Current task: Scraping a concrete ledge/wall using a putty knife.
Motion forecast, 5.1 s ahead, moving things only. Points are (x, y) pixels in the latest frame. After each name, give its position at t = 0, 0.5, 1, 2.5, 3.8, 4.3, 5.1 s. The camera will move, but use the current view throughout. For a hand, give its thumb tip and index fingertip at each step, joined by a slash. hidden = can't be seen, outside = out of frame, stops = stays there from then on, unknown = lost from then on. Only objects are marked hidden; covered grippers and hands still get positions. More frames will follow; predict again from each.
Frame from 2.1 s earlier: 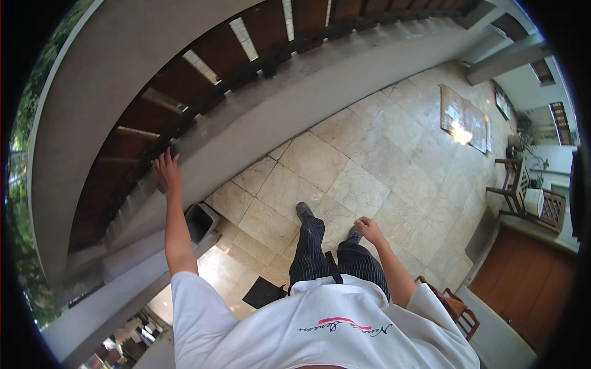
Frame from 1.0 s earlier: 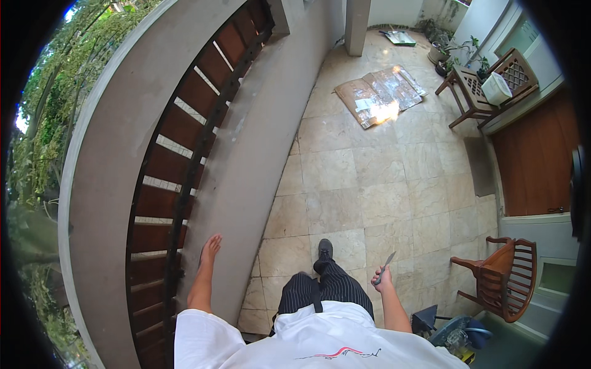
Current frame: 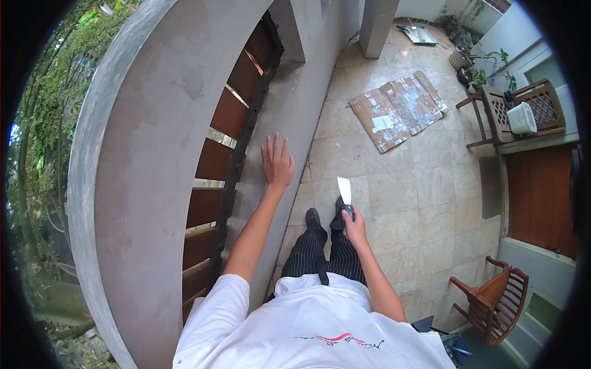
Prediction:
putty knife with dark handle: (347, 199) (291, 126) (287, 117) (310, 85) (310, 74) (311, 69) (312, 69)
left hand: (292, 159)/(289, 141) (278, 167)/(265, 151) (293, 246)/(290, 247) (281, 168)/(276, 176) (293, 115)/(291, 109) stops
right hand: (343, 212)/(349, 203) (290, 143)/(296, 127) (283, 132)/(292, 119) (311, 96)/(316, 84) (318, 80)/(318, 73) (319, 74)/(318, 67) (317, 73)/(317, 65)

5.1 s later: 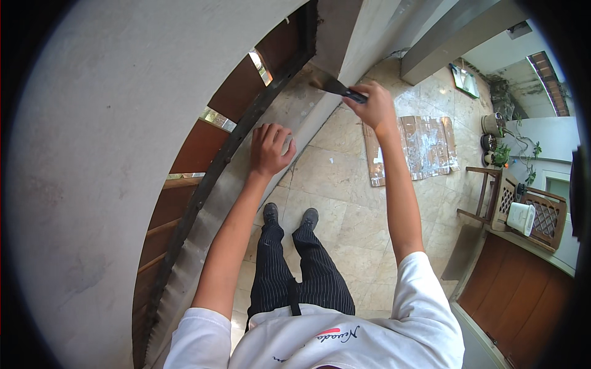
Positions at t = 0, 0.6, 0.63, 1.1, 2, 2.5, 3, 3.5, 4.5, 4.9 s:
putty knife with dark handle: (339, 89) (317, 79) (317, 81) (327, 95) (304, 104) (317, 90) (325, 86) (312, 83) (324, 109) (312, 110)
right hand: (343, 98)/(347, 86) (321, 89)/(328, 79) (322, 90)/(328, 79) (333, 104)/(339, 96) (308, 119)/(313, 111) (328, 100)/(332, 91) (327, 95)/(333, 86) (318, 93)/(324, 84) (327, 118)/(333, 108) (314, 121)/(321, 110)

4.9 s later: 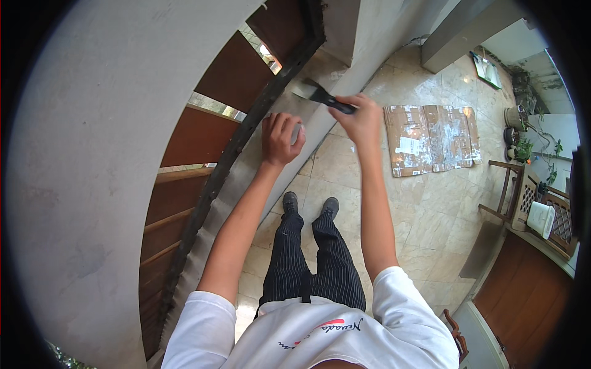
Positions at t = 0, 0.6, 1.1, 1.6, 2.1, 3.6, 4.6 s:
putty knife with dark handle: (326, 98) (329, 120) (325, 99) (339, 72) (353, 84) (332, 109) (360, 46)
left hand: (299, 129)/(296, 123) (293, 129)/(285, 120) (297, 129)/(289, 121) (295, 131)/(288, 123) (299, 129)/(293, 121) (283, 128)/(279, 124) (288, 136)/(283, 130)
right hand: (328, 108)/(335, 97) (332, 131)/(339, 118) (333, 111)/(340, 102) (347, 82)/(354, 72) (352, 92)/(359, 82) (334, 111)/(333, 105) (355, 52)/(359, 49)

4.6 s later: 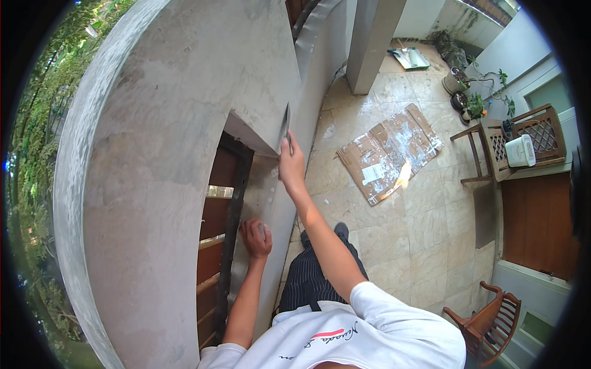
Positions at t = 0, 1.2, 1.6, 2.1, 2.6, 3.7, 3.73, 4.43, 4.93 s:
putty knife with dark handle: (288, 130) (302, 101) (305, 102) (302, 110) (303, 100) (307, 114) (310, 122) (305, 126) (304, 118)
right hand: (286, 139)/(289, 131) (301, 114)/(303, 108) (304, 113)/(306, 108) (304, 117)/(304, 112) (303, 112)/(303, 108) (307, 127)/(307, 122) (309, 132)/(309, 127) (305, 137)/(306, 132) (308, 123)/(306, 120)

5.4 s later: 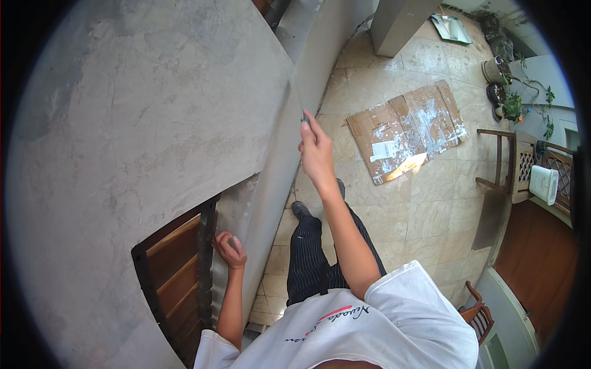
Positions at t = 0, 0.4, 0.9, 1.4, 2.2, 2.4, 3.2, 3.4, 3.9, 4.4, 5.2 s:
putty knife with dark handle: (302, 110) (303, 113) (296, 115) (305, 94) (309, 87) (300, 116) (293, 116) (303, 84) (313, 99) (298, 127) (310, 110)
right hand: (302, 122)/(302, 113) (304, 127)/(303, 122) (297, 128)/(298, 115) (303, 109)/(303, 98) (306, 102)/(308, 91) (300, 126)/(303, 111) (295, 128)/(297, 113) (300, 101)/(303, 90) (312, 112)/(313, 102) (297, 139)/(298, 126) (311, 128)/(314, 109)

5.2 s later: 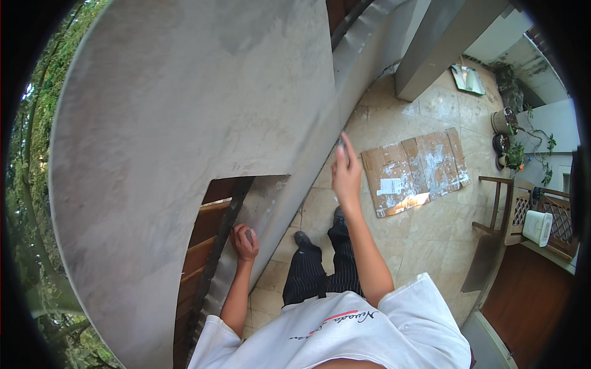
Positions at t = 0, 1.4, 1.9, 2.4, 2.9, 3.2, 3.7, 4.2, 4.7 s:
putty knife with dark handle: (340, 135) (318, 105) (317, 89) (335, 70) (322, 85) (330, 79) (334, 98) (308, 124) (327, 113)
left hand: (252, 230)/(248, 228) (270, 259)/(253, 247) (259, 271)/(246, 260) (258, 270)/(245, 257) (261, 268)/(250, 258) (275, 272)/(263, 261) (267, 270)/(257, 258) (277, 270)/(266, 256) (262, 260)/(253, 247)
right hand: (339, 148)/(342, 135) (318, 115)/(319, 101) (311, 103)/(324, 84) (322, 87)/(326, 78) (314, 99)/(318, 88) (321, 93)/(325, 84) (330, 112)/(330, 104) (305, 142)/(310, 125) (325, 122)/(327, 110)

